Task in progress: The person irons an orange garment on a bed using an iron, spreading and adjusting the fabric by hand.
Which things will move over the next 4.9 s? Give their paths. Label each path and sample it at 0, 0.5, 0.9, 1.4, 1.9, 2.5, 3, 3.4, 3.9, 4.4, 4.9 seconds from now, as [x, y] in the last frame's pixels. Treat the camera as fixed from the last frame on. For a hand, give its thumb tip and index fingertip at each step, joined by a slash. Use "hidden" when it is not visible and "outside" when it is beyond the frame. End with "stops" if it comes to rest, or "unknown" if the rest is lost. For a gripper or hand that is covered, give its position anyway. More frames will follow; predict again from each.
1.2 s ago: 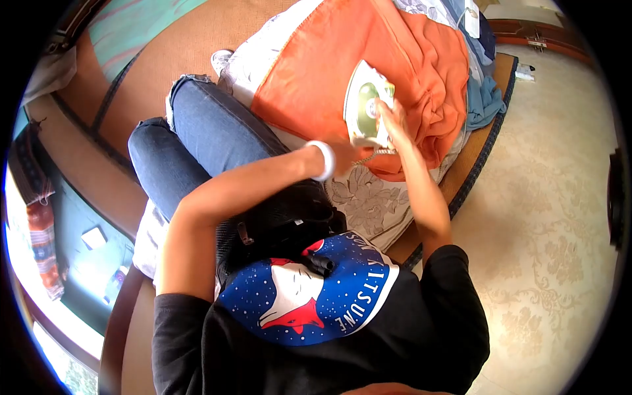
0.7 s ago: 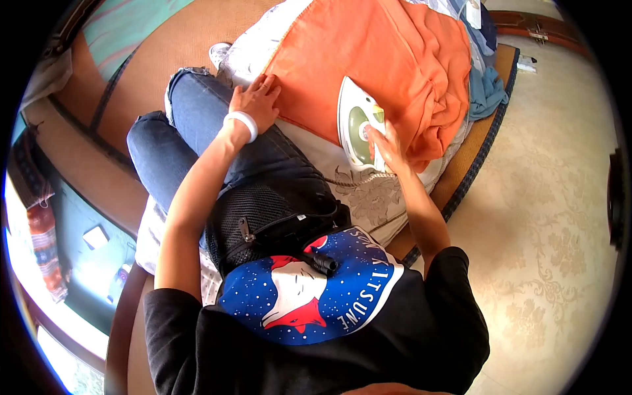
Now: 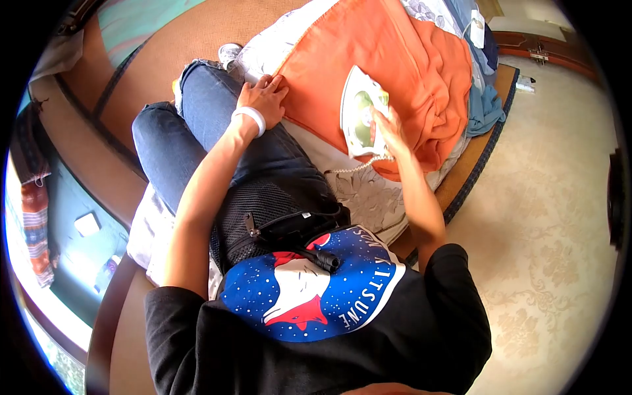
white and green steam iron: [364, 115] [369, 122] [388, 90] [350, 115] [357, 119] [395, 134] [396, 153] [391, 153] [372, 172] [361, 178] [373, 147]
right hand: [372, 108]/[373, 113] [378, 117]/[377, 121] [396, 79]/[395, 83] [355, 113]/[358, 112] [363, 118]/[367, 118] [426, 122]/[413, 135] [420, 140]/[406, 145] [416, 144]/[402, 152] [393, 166]/[380, 177] [373, 176]/[365, 183] [387, 142]/[377, 149]

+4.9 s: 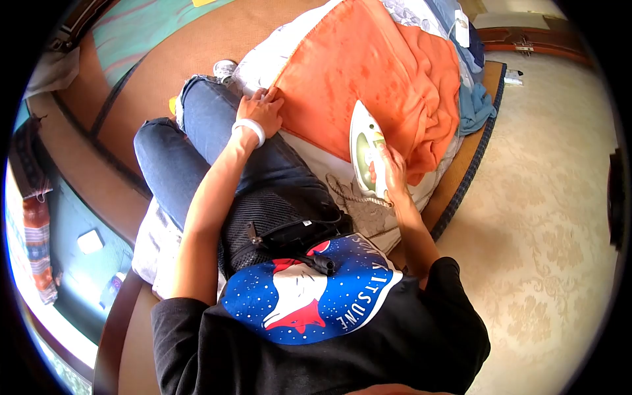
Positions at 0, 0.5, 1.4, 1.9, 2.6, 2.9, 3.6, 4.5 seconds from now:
white and green steam iron: [369, 151] [380, 137] [368, 100] [373, 86] [348, 125] [341, 136] [356, 78] [337, 132]
left hand: [277, 115]/[278, 99] [277, 114]/[280, 100] [277, 108]/[277, 98] [269, 90]/[264, 88] [269, 90]/[264, 91] [266, 95]/[265, 86] stops
right hand: [383, 145]/[374, 153] [403, 126]/[389, 134] [387, 84]/[378, 92] [391, 67]/[385, 79] [366, 109]/[358, 122] [354, 125]/[350, 135] [369, 59]/[364, 70] [349, 125]/[347, 133]

